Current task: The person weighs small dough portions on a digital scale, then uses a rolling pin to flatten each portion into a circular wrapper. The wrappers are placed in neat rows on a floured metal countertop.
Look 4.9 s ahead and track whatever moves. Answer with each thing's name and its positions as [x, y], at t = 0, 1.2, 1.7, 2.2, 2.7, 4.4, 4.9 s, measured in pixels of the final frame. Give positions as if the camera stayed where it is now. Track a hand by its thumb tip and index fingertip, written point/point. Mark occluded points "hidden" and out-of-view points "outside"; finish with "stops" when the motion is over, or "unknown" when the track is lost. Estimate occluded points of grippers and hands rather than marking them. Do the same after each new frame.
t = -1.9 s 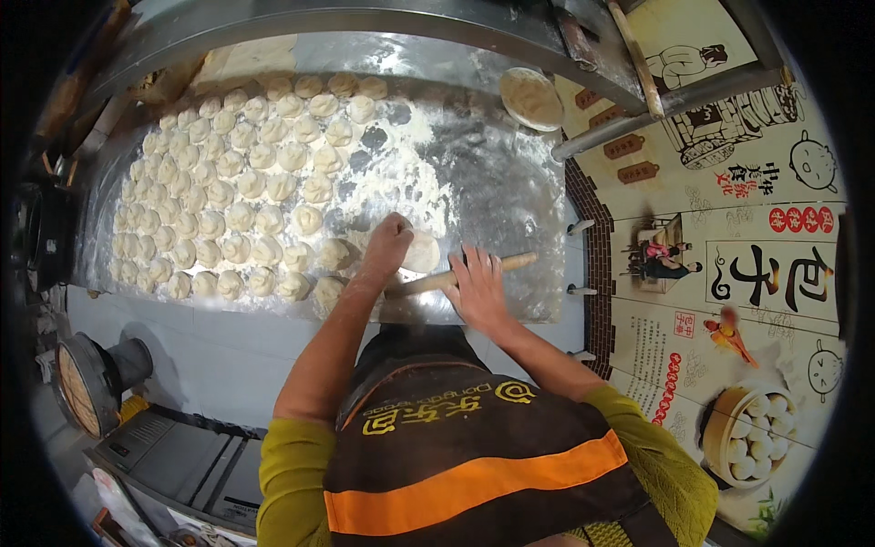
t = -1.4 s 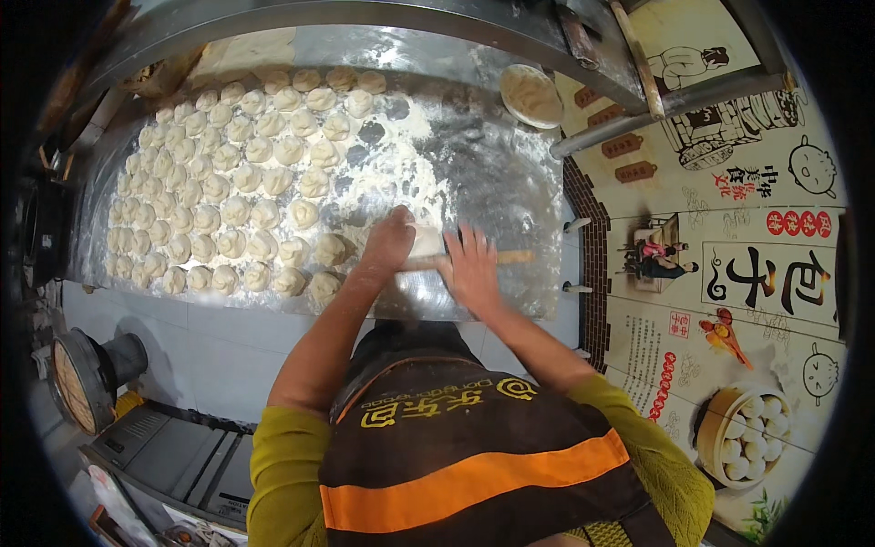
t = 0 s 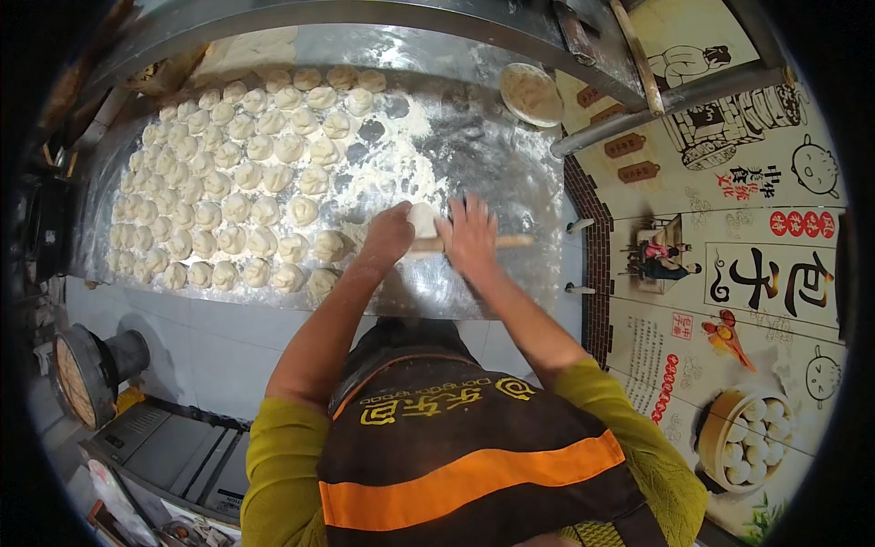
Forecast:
wooden rolling pin: [458, 243] [459, 265] [506, 266] [510, 269] [509, 270] [506, 258] [508, 258]
flat round dough wrapper: [420, 223] [404, 235] [415, 66] [484, 20] [484, 24] hidden hidden
small dough portion: [328, 246] [328, 246] [328, 246] [328, 246] [328, 246] [356, 178] [393, 180]
left hand: [407, 222]/[409, 215] [407, 232]/[398, 219] [420, 53]/[416, 52] [477, 7]/[476, 6] [485, 12]/[472, 10] [354, 182]/[339, 170] [394, 194]/[390, 165]
right hand: [440, 230]/[453, 206] [443, 275]/[451, 249] [495, 275]/[515, 255] [500, 278]/[515, 258] [499, 283]/[516, 259] [501, 267]/[515, 248] [502, 268]/[517, 248]

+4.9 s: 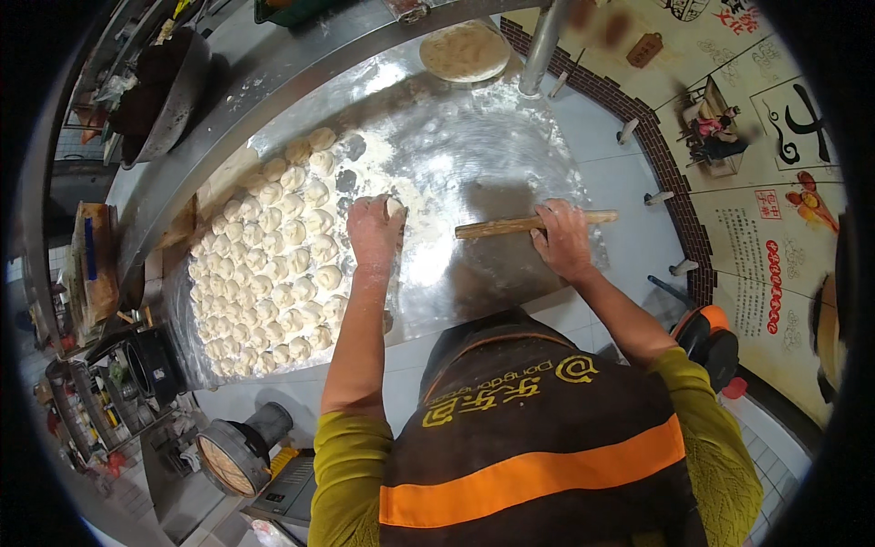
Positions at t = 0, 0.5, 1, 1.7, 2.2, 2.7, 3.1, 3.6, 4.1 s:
wooden rolling pin: [537, 223] [533, 232] [513, 243] [482, 247] [487, 258] [488, 256] [488, 261] [484, 255] [480, 245]
small dough portion: [390, 209] [413, 217] [435, 225] [437, 240] [440, 245] [439, 247] [436, 245] [436, 251] [433, 243]
left hand: [400, 218]/[382, 196] [429, 232]/[419, 206] [423, 212]/[406, 190] [431, 236]/[425, 224] [426, 233]/[423, 228] [424, 238]/[421, 234] stops
right hand: [537, 234]/[541, 209] [534, 245]/[535, 220] [498, 264]/[493, 239] [474, 261]/[468, 229] [476, 271]/[469, 237] [471, 269]/[468, 236] [481, 279]/[475, 245] [471, 265]/[465, 235] [454, 243]/[453, 210]

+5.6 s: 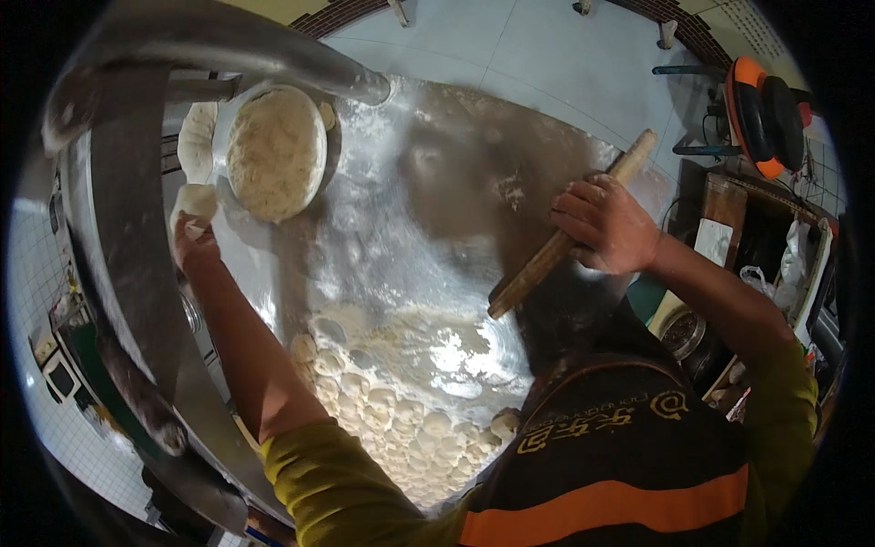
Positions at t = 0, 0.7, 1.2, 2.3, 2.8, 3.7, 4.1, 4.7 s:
wooden rolling pin: [574, 228] [581, 231] [570, 223] [562, 231] [562, 224] [560, 225] [545, 263] [500, 286]
small dough portion: [194, 206] [195, 172] hidden hidden hidden hidden hidden hidden
small dough portion: [507, 423] [507, 423] [507, 423] [417, 374] [400, 371] [439, 347] [457, 336] [472, 334]
left hand: [179, 216]/[181, 211] [184, 177]/[183, 185] [329, 368]/[328, 358] [422, 362]/[404, 368] [413, 354]/[386, 358] [456, 339]/[422, 336] [442, 316]/[403, 316] [468, 330]/[446, 318]
right hand: [577, 249]/[564, 215] [589, 258]/[567, 220] [581, 234]/[561, 207] [572, 241]/[548, 224] [570, 236]/[548, 217] [571, 236]/[547, 220] [556, 279]/[528, 266] [463, 307]/[437, 282]

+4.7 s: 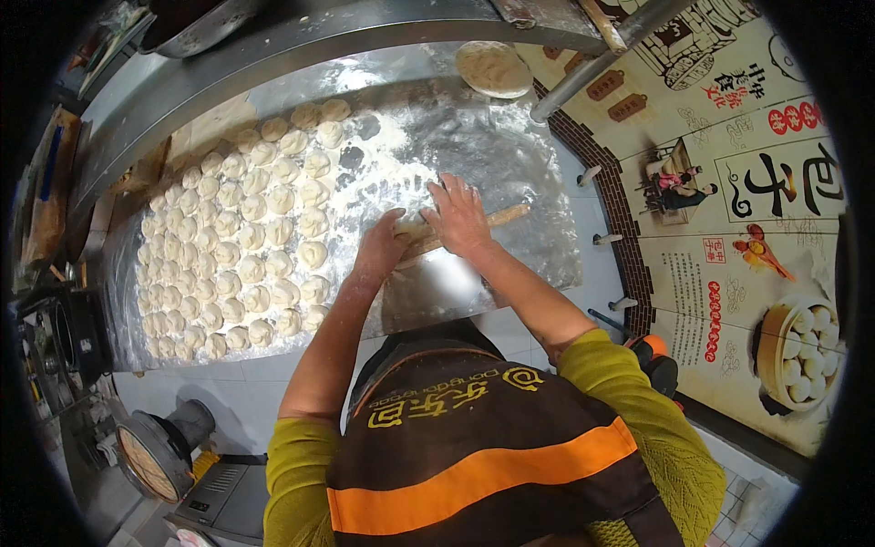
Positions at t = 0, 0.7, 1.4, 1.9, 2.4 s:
wooden rolling pin: [458, 234] [462, 272] [458, 239] [457, 249] [454, 261]
small dough portion: [414, 235] [414, 256] [419, 240] stops
left hand: [407, 236]/[401, 218] [409, 237]/[406, 232] [413, 236]/[411, 233] [415, 242]/[407, 238] [405, 237]/[404, 229]
right hand: [427, 220]/[437, 192] [449, 277]/[453, 246] [436, 223]/[445, 196] [435, 236]/[443, 207] [439, 262]/[444, 233]

